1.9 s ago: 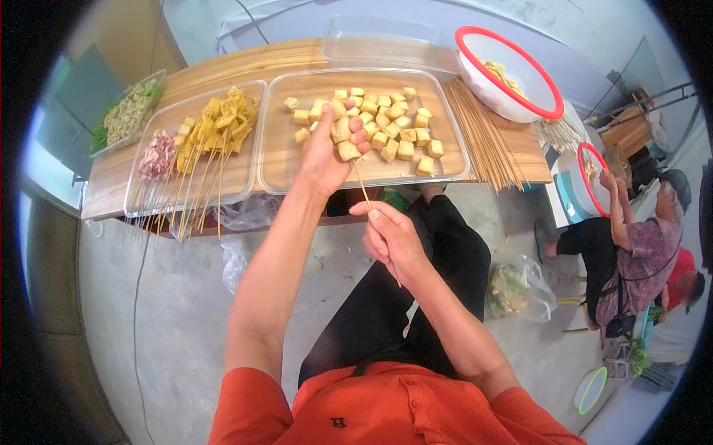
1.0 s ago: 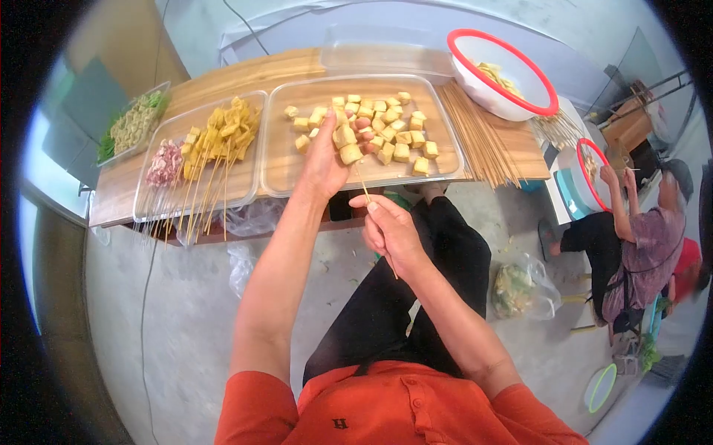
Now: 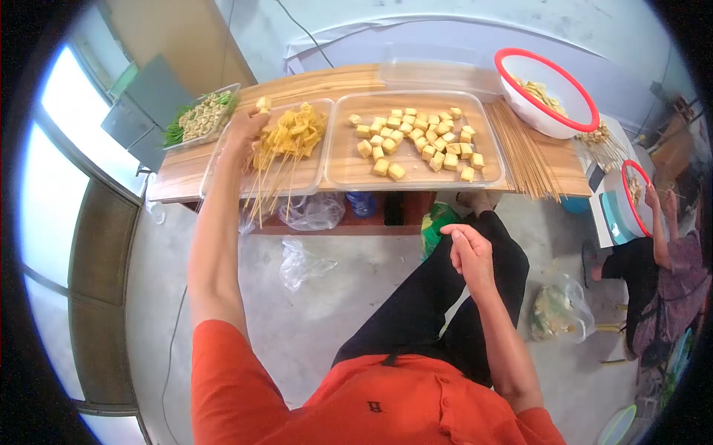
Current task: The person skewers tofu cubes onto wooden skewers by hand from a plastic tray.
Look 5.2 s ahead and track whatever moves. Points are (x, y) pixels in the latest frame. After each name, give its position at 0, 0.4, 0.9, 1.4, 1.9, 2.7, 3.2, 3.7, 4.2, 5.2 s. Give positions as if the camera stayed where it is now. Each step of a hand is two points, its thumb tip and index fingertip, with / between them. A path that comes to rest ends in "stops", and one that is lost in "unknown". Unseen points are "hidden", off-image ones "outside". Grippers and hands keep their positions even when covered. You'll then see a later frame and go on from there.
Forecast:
thin wooden skewer: hidden hidden hidden hidden hidden (528, 168) (521, 215) (461, 189) (449, 202) (411, 191)
left hand: (266, 115)/(265, 112) (269, 127)/(261, 122) (365, 92)/(358, 81) (417, 142)/(417, 125) (419, 144)/(416, 130) (407, 133)/(402, 123) (377, 154)/(372, 143) (393, 149)/(385, 147) (405, 163)/(399, 154) (369, 121)/(379, 122)
right hand: (456, 233)/(444, 233) (455, 239)/(444, 239) (461, 238)/(450, 237) (544, 197)/(544, 193) (525, 172)/(532, 176) (525, 192)/(523, 194) (520, 246)/(511, 238) (485, 264)/(474, 253) (467, 257)/(459, 244) (434, 243)/(426, 229)

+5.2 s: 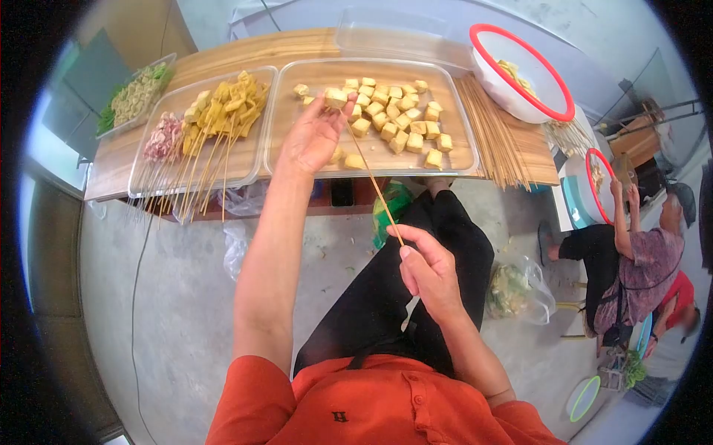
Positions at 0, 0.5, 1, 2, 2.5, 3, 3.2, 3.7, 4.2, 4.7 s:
thin wooden skewer: (374, 185) (374, 182) (373, 181) (368, 181) (369, 179) (371, 177) (370, 172) (365, 156) (434, 181) (426, 193)
yellow tofu cube: (335, 99) (338, 99) (336, 98) (334, 99) (335, 98) (339, 99) (341, 99) (345, 101) (426, 131) (418, 145)
left hand: (321, 94)/(333, 95) (323, 94)/(334, 94) (325, 95)/(334, 90) (319, 91)/(340, 86) (320, 90)/(344, 86) (325, 90)/(348, 89) (327, 91)/(351, 90) (332, 92)/(355, 91) (360, 113)/(357, 107) (367, 124)/(361, 111)
right hand: (404, 250)/(392, 231) (402, 245)/(390, 226) (400, 246)/(388, 227) (394, 245)/(384, 225) (396, 243)/(385, 223) (395, 233)/(384, 213) (391, 222)/(380, 204) (379, 195)/(368, 178) (441, 232)/(432, 212) (437, 245)/(426, 224)

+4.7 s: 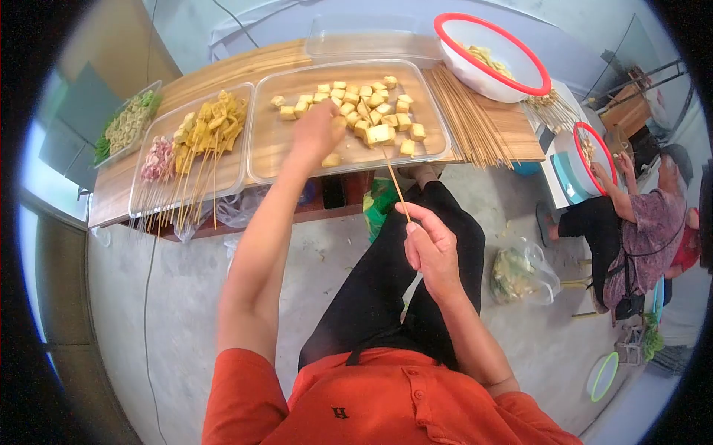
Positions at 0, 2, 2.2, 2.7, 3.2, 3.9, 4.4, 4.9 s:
thin wooden skewer: (393, 178) hidden (348, 176) (347, 170) (344, 162) (358, 160) (402, 165) (413, 184)
yellow tofu cube: (380, 135) hidden (330, 142) (328, 135) (322, 124) (335, 112) (393, 135) (405, 147)
yellow tofu cube: (339, 122) (310, 100) (310, 100) (310, 98) (310, 96) (329, 98) (384, 110) (401, 128)
left hand: (338, 124)/(332, 112) (298, 104)/(308, 101) (298, 103)/(308, 101) (299, 101)/(310, 98) (298, 100)/(311, 95) (309, 101)/(324, 97) (315, 101)/(325, 98) (334, 145)/(325, 131)

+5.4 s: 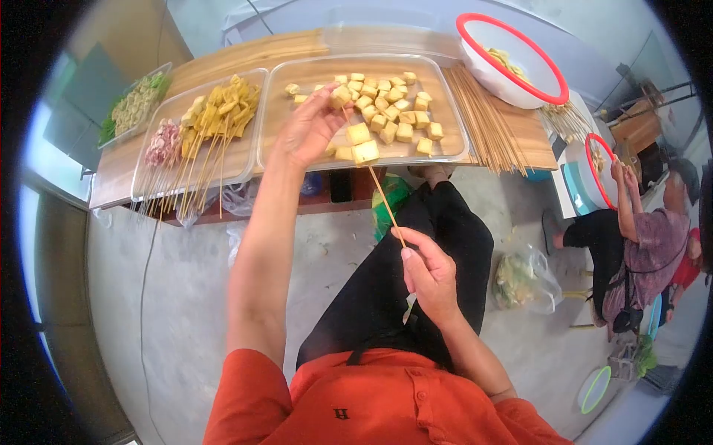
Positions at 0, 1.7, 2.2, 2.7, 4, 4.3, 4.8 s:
thin wooden skewer: (375, 180) (367, 178) (364, 175) (364, 172) (340, 168) stops
yellow tofu cube: (365, 152) (353, 147) (351, 142) (349, 138) (323, 131) stops
yellow tofu cube: (359, 133) (346, 131) (343, 126) (342, 121) (316, 115) stops
yellow tofu cube: (341, 97) (329, 99) (330, 100) (332, 100) (312, 100) stops
left hand: (327, 93)/(337, 88) (319, 93)/(328, 92) (321, 94)/(329, 93) (323, 95)/(333, 94) (301, 94)/(326, 94) stops
right hand: (406, 252)/(397, 231) (395, 242)/(384, 223) (390, 238)/(379, 218) (388, 231)/(378, 214) (361, 214)/(355, 198) (364, 208)/(350, 198) (368, 196)/(347, 190)

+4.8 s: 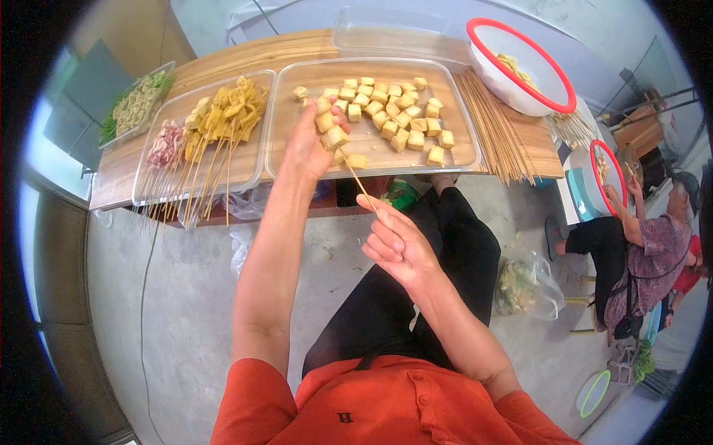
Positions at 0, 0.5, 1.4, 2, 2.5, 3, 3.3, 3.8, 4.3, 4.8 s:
thin wooden skewer: (355, 177) (362, 173) (371, 169) (190, 142) (192, 139) stops
yellow tofu cube: (334, 138) (343, 139) (361, 134) (196, 110) hidden hidden hidden (203, 113) stops
yellow tofu cube: (326, 121) (335, 122) (353, 119) (201, 95) hidden hidden hidden (207, 102) stops
yellow tofu cube: (323, 106) (327, 106) (345, 103) (205, 81) hidden hidden hidden (211, 94) stops
left hand: (310, 100)/(335, 99) (312, 99)/(340, 98) (358, 111)/(358, 102) (201, 90)/(198, 82) (211, 71)/(200, 60) (362, 118)/(356, 94) (362, 118)/(358, 96) (366, 117)/(363, 97) (366, 118)/(363, 102) (366, 117)/(363, 104)
right hand: (383, 208)/(360, 201) (387, 209)/(366, 200) (392, 216)/(377, 206) (429, 239)/(414, 236) (428, 248)/(414, 245) (458, 252)/(447, 248) (519, 188)/(516, 183) (488, 146)/(495, 148) (494, 144)/(498, 148) (498, 152)/(500, 155)

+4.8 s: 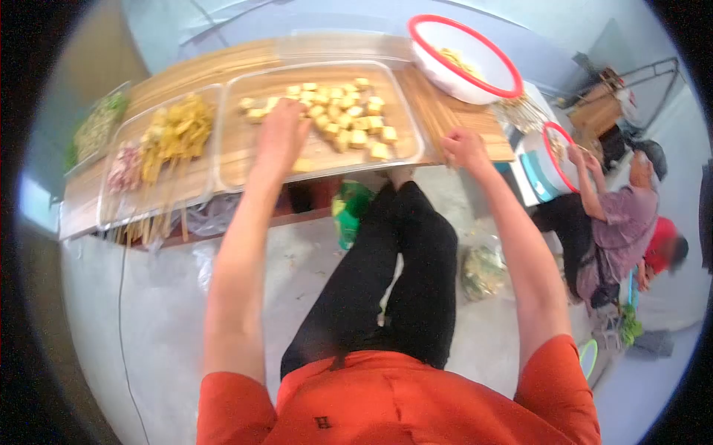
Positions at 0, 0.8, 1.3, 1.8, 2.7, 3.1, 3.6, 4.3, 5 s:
thin wooden skewer: (442, 125) (112, 373) hidden (295, 285) (408, 198) (407, 199) (374, 185) (335, 174) (335, 173)
yellow tofu cube: hidden hidden hidden hidden hidden (280, 126) (284, 93) (294, 99) (291, 100)
left hand: (307, 121)/(303, 109) (299, 124)/(296, 115) (302, 119)/(301, 108) (276, 97)/(262, 87) (270, 108)/(264, 110) (282, 136)/(288, 128) (277, 91)/(283, 88) (280, 99)/(288, 96) (279, 97)/(289, 95)
right hand: (443, 142)/(445, 145) outside outside (392, 378)/(361, 340) (440, 250)/(432, 228) (433, 245)/(420, 234) (401, 241)/(390, 237) (369, 235)/(355, 217) unknown

